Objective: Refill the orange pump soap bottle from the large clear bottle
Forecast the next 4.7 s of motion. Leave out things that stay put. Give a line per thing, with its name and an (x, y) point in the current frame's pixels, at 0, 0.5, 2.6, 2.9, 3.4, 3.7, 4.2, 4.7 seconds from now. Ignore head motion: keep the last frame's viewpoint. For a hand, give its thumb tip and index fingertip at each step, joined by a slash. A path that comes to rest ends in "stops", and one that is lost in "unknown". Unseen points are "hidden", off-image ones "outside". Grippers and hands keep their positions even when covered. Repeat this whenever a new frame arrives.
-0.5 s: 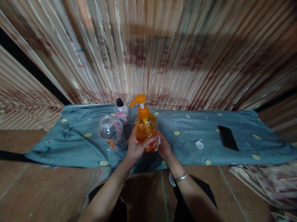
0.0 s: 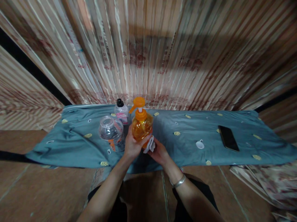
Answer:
orange pump soap bottle: (142, 126) (153, 130) (146, 131) (141, 130) (144, 129) (143, 128) (149, 131) (149, 129)
white tissue: (150, 145) (164, 130) (159, 145) (153, 153) (149, 151) (150, 149) (160, 133) (159, 134)
left hand: (151, 135)/(139, 124) (159, 143)/(150, 128) (153, 142)/(143, 131) (150, 138)/(140, 130) (152, 138)/(140, 128) (151, 137)/(139, 126) (156, 142)/(146, 129) (152, 140)/(143, 127)
right hand: (148, 136)/(148, 137) (161, 124)/(156, 125) (153, 128)/(150, 135) (146, 139)/(141, 138) (144, 143)/(142, 139) (147, 138)/(148, 141) (159, 136)/(154, 130) (157, 128)/(153, 129)

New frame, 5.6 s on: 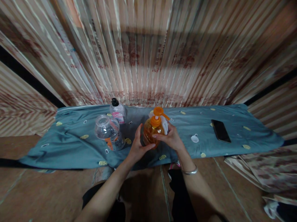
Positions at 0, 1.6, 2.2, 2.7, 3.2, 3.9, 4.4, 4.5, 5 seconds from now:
orange pump soap bottle: (154, 128) (150, 125) (150, 123) (157, 130) (153, 130) (138, 125) (136, 122) (137, 122) (137, 118)
white tissue: (164, 125) (161, 130) (160, 124) hidden hidden (157, 131) (141, 151) (141, 157) (152, 147)
left hand: (155, 145)/(142, 124) (156, 137)/(143, 122) (151, 135)/(143, 122) (153, 145)/(148, 132) unknown
right hand: (149, 133)/(154, 123) (160, 140)/(157, 127) (153, 133)/(159, 117) (162, 121)/(153, 123) (154, 128)/(150, 132) (154, 135)/(151, 132) (141, 158)/(131, 159) (143, 155)/(135, 155) (147, 142)/(150, 127)

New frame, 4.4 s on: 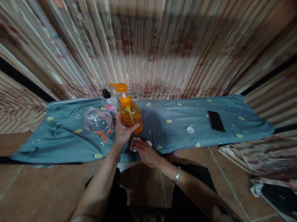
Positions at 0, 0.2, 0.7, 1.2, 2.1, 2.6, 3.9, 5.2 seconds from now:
orange pump soap bottle: (130, 115) (131, 114) (132, 110) (167, 106) (183, 102) (180, 105) stops
white tissue: (136, 143) (136, 149) (148, 142) stops
small clear bottle with pink label: (110, 105) (110, 105) (110, 105) (110, 105) (110, 105) (110, 105) (142, 131) (146, 137)
black bottle cap: (106, 94) (106, 94) (106, 94) (106, 94) (106, 94) (106, 94) (149, 116) (146, 127)
right hand: (137, 150)/(127, 151) (139, 147)/(131, 147) (143, 134)/(146, 120) (163, 122)/(166, 113) (179, 117)/(181, 107) (181, 117)/(184, 115) (140, 125)/(149, 118) (150, 126)/(153, 122)

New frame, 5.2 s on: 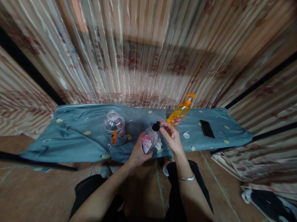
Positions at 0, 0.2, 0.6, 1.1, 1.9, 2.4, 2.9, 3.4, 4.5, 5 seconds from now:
white tissue: (159, 146) (159, 146) (159, 146) (159, 146) (159, 146) (159, 146) (159, 146) (159, 146) (153, 143) (153, 135)
small clear bottle with pink label: (149, 140) (149, 140) (150, 140) (150, 140) (150, 140) (149, 140) (149, 140) (149, 139) (143, 131) (141, 131)
black bottle cap: (156, 126) (156, 126) (158, 126) (159, 126) (159, 128) (158, 127) (157, 127) (168, 122) (178, 135) (178, 135)
left hand: (151, 152)/(145, 133) (151, 152)/(144, 133) (151, 152)/(144, 133) (151, 152)/(144, 133) (149, 153)/(143, 133) (149, 153)/(143, 133) (148, 153)/(143, 133) (148, 152)/(143, 133) (145, 143)/(137, 126) (145, 143)/(135, 126)
right hand: (156, 128)/(157, 126) (150, 128)/(156, 126) (151, 127)/(155, 125) (152, 128)/(155, 126) (150, 129)/(156, 126) (150, 128)/(156, 127) (150, 129)/(154, 127) (162, 125)/(164, 123) (154, 138)/(155, 141) (153, 131)/(156, 133)

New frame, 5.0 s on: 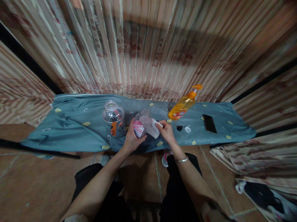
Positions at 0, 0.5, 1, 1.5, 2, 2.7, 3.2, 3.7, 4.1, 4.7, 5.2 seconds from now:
white tissue: (154, 128) (156, 127) (146, 127) stops
small clear bottle with pink label: (141, 123) (146, 122) (169, 118) (157, 121) (155, 120) (158, 120) (161, 120) (159, 121) (156, 116) (155, 122) (155, 123)
large clear bottle with orange label: (114, 119) (114, 119) (114, 119) (114, 119) (117, 114) (120, 109) (115, 109) (120, 111) (121, 112) (122, 113) (138, 107)
left hand: (145, 135)/(135, 118) (150, 135)/(139, 117) (148, 141)/(144, 125) (114, 128)/(80, 110) unknown
right hand: (153, 124)/(156, 126) (142, 134)/(144, 127) (159, 123)/(161, 123) (149, 128)/(156, 127) (150, 131)/(154, 127) (150, 130)/(155, 127) (151, 129)/(159, 128) (151, 131)/(157, 125) (149, 130)/(154, 122) (150, 132)/(154, 125) (153, 133)/(154, 126)

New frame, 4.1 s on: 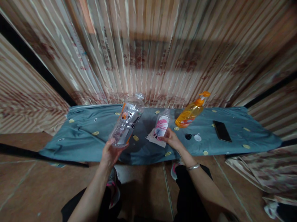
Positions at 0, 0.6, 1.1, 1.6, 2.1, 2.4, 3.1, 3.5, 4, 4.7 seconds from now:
small clear bottle with pink label: (163, 124) (162, 130) (161, 131) (163, 130) (163, 127) (159, 128) (156, 126) (157, 127) stops
large clear bottle with orange label: (128, 121) (129, 122) (144, 116) (151, 115) (140, 120) (132, 123) (128, 123) (127, 123) (122, 123) (124, 125)
left hand: (116, 137)/(118, 130) (116, 134)/(118, 129) (131, 128)/(136, 125) (137, 127)/(142, 124) (125, 130)/(130, 127) (115, 131)/(116, 126) (110, 128)/(113, 123) (108, 128)/(111, 123) (103, 127)/(104, 119) (108, 129)/(105, 122)
right hand: (156, 138)/(161, 130) (157, 141)/(161, 133) (160, 142)/(161, 134) (152, 139)/(166, 125) (154, 136)/(162, 129) (152, 138)/(160, 126) stops

